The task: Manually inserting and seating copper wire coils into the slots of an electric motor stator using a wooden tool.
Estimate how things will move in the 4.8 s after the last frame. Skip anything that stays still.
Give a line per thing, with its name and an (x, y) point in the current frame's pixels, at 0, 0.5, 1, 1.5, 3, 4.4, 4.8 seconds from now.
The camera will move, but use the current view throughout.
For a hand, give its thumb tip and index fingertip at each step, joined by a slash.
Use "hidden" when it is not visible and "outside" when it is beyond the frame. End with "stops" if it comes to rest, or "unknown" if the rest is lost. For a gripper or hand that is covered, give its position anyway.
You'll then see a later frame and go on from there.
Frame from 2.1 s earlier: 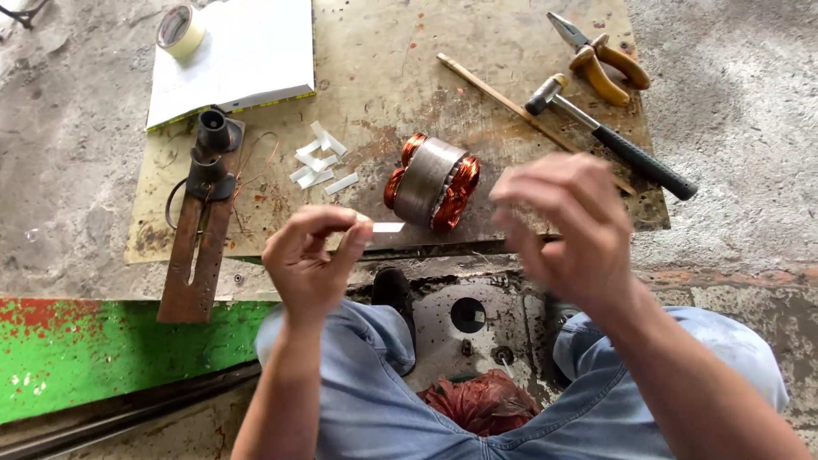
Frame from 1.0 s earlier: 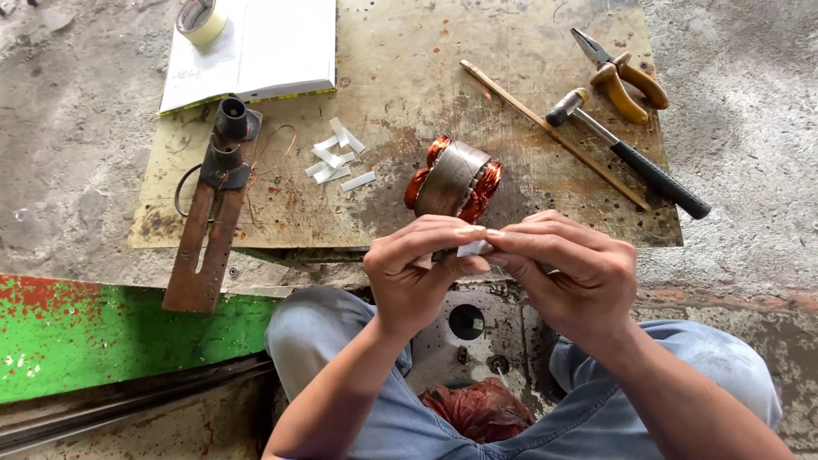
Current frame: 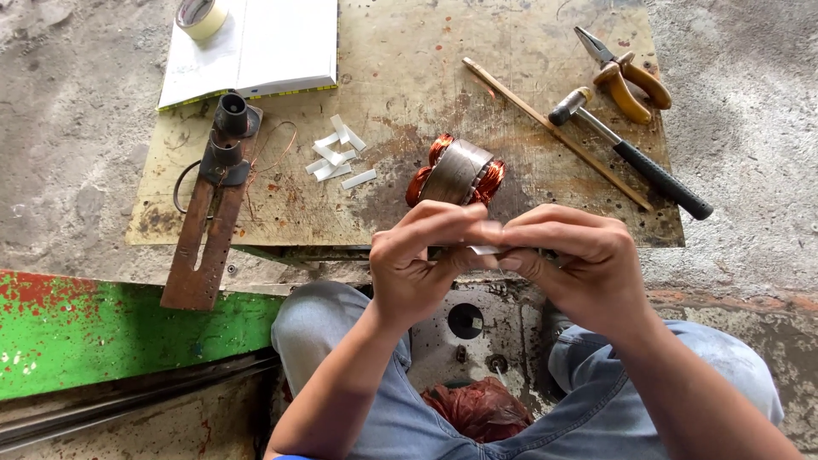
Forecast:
left hand: (496, 254)/(488, 214) (503, 266)/(492, 241) (502, 254)/(492, 247) (497, 258)/(493, 252) (428, 225)/(417, 208) stops
right hand: (500, 251)/(495, 244) (493, 251)/(497, 242) (493, 242)/(493, 244) (492, 254)/(495, 256) (489, 223)/(488, 216) (482, 223)/(483, 215) (476, 219)/(481, 209)

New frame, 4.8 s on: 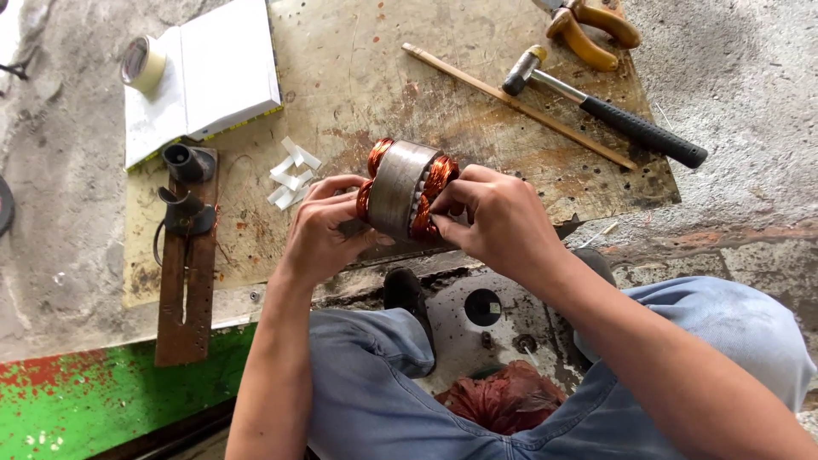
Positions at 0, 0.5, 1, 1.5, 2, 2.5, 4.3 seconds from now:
steel motor stator with copper coils: (404, 190) (405, 190) (419, 198) stops
left hand: (393, 234)/(376, 225) (398, 236)/(379, 225) (408, 246)/(401, 210) (370, 204)/(384, 173) (380, 205)/(385, 180) (382, 196)/(388, 175) (381, 195)/(394, 173)
right hand: (438, 222)/(440, 211) (444, 225)/(459, 192) (455, 229)/(468, 195) (447, 228)/(453, 195) (461, 211)/(460, 190) (447, 207)/(447, 182) unknown

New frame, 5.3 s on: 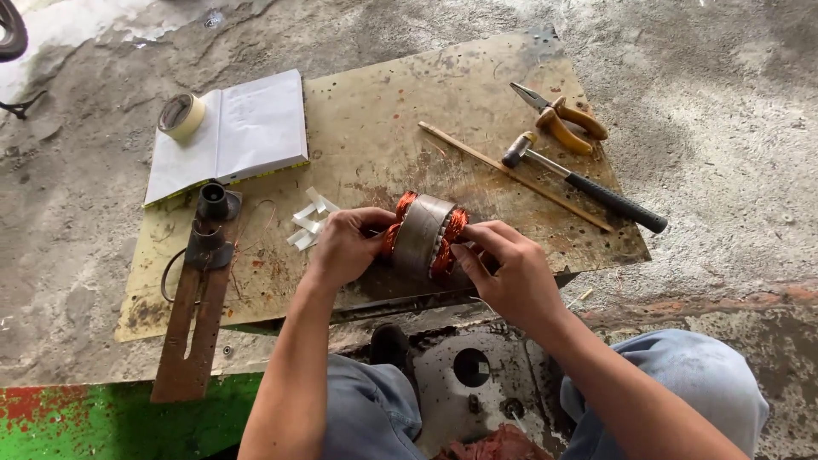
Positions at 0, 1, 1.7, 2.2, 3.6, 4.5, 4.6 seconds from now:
left hand: (393, 231)/(402, 224) (393, 232)/(403, 222) (394, 242)/(400, 232) (396, 239)/(400, 235) (390, 243)/(398, 239) (413, 242)/(419, 220) (417, 237)/(422, 222)
right hand: (456, 249)/(454, 233) (460, 268)/(453, 271) (461, 252)/(433, 270) (464, 248)/(446, 270) (464, 244)/(460, 231) (457, 243)/(455, 235) (457, 242)/(454, 238)

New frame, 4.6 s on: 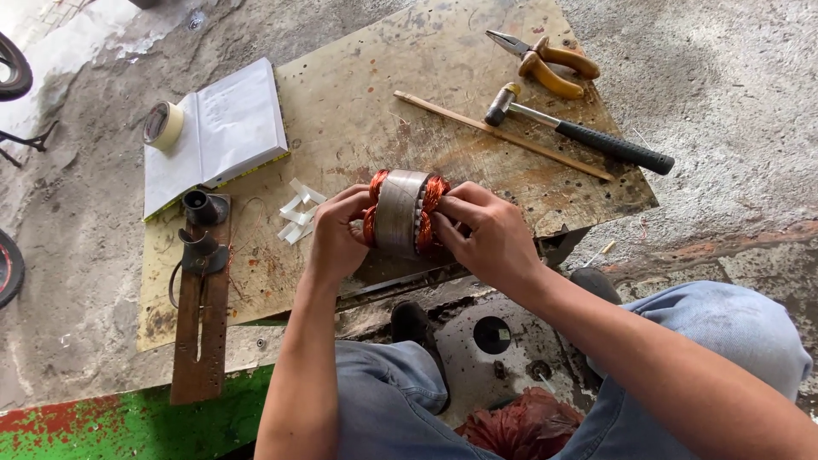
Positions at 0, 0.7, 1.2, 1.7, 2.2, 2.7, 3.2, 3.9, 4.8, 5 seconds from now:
left hand: (395, 216)/(396, 200) (394, 219)/(397, 207) (387, 222)/(395, 207) (387, 221)/(399, 205) (384, 218)/(399, 208) (383, 214)/(396, 204) (383, 213)/(393, 202) (386, 213)/(391, 202) (378, 221)/(393, 202) (376, 219)/(392, 205)
right hand: (435, 216)/(431, 212) (433, 219)/(435, 210) (429, 220)/(434, 218) (436, 217)/(440, 216) (457, 228)/(447, 233) (457, 225)/(440, 237) (451, 232)/(437, 229) (431, 223)/(438, 198) (434, 222)/(438, 212) (436, 224)/(439, 212)

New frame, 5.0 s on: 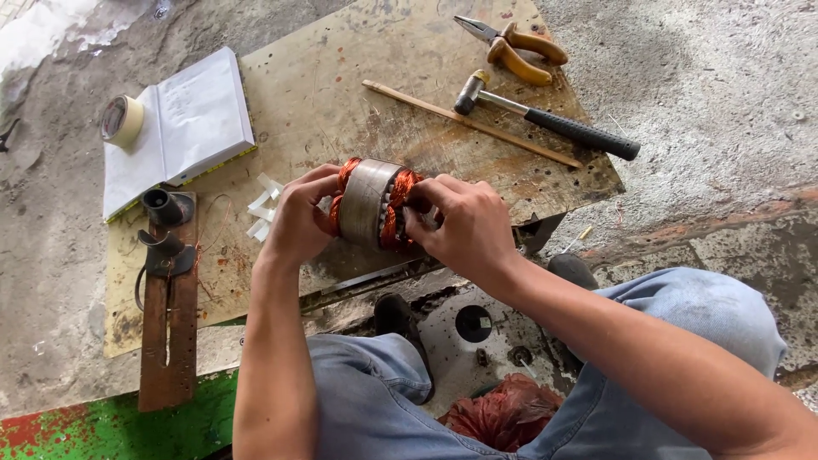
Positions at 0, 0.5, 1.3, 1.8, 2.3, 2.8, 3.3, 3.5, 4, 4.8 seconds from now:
long wooden stick: (472, 123) (476, 125) (600, 212) (600, 252) (574, 256) (548, 276) (549, 312) (536, 322) (547, 317) (547, 319)
left hand: (348, 212)/(362, 198) (351, 209)/(357, 199) (340, 217)/(364, 171) (349, 215)/(365, 173) (358, 222)/(366, 172) (342, 215)/(368, 182) (352, 206)/(371, 174) stops
right hand: (408, 216)/(411, 203) (501, 140)/(506, 130) (495, 212)/(480, 206) (467, 225)/(441, 198) (452, 236)/(427, 202) (434, 236)/(416, 210) (445, 248)/(425, 220) (440, 251)/(421, 225) (460, 268)/(440, 244) (443, 260)/(423, 236)

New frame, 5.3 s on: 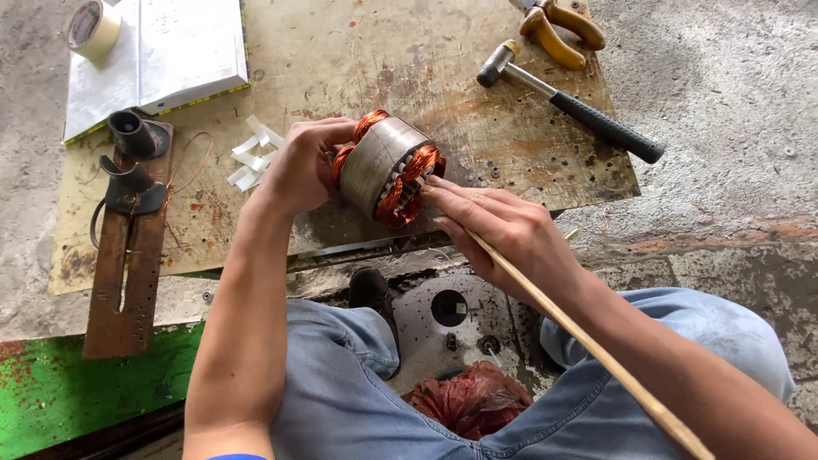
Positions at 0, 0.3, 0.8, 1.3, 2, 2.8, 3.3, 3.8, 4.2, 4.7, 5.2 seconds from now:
long wooden stick: (560, 316) (548, 316) (531, 305) (549, 329) (531, 306) (555, 327) (537, 308) (560, 317) (538, 309) (548, 323) (574, 326)
left hand: (347, 175)/(382, 132) (354, 169)/(386, 134) (349, 170)/(384, 136) (346, 173)/(376, 154) (357, 172)/(377, 156) (363, 168)/(378, 156) (370, 173)/(380, 152) (346, 177)/(379, 142) (339, 179)/(381, 142) (346, 179)/(380, 146) (363, 173)/(383, 149)
right hand: (447, 222)/(429, 190) (441, 223)/(424, 190) (436, 223)/(423, 192) (463, 242)/(441, 212) (443, 218)/(420, 192) (468, 245)/(448, 218) (438, 219)/(418, 194) (448, 221)/(425, 197) (439, 217)/(416, 193) (454, 233)/(432, 207) (462, 237)/(440, 214)

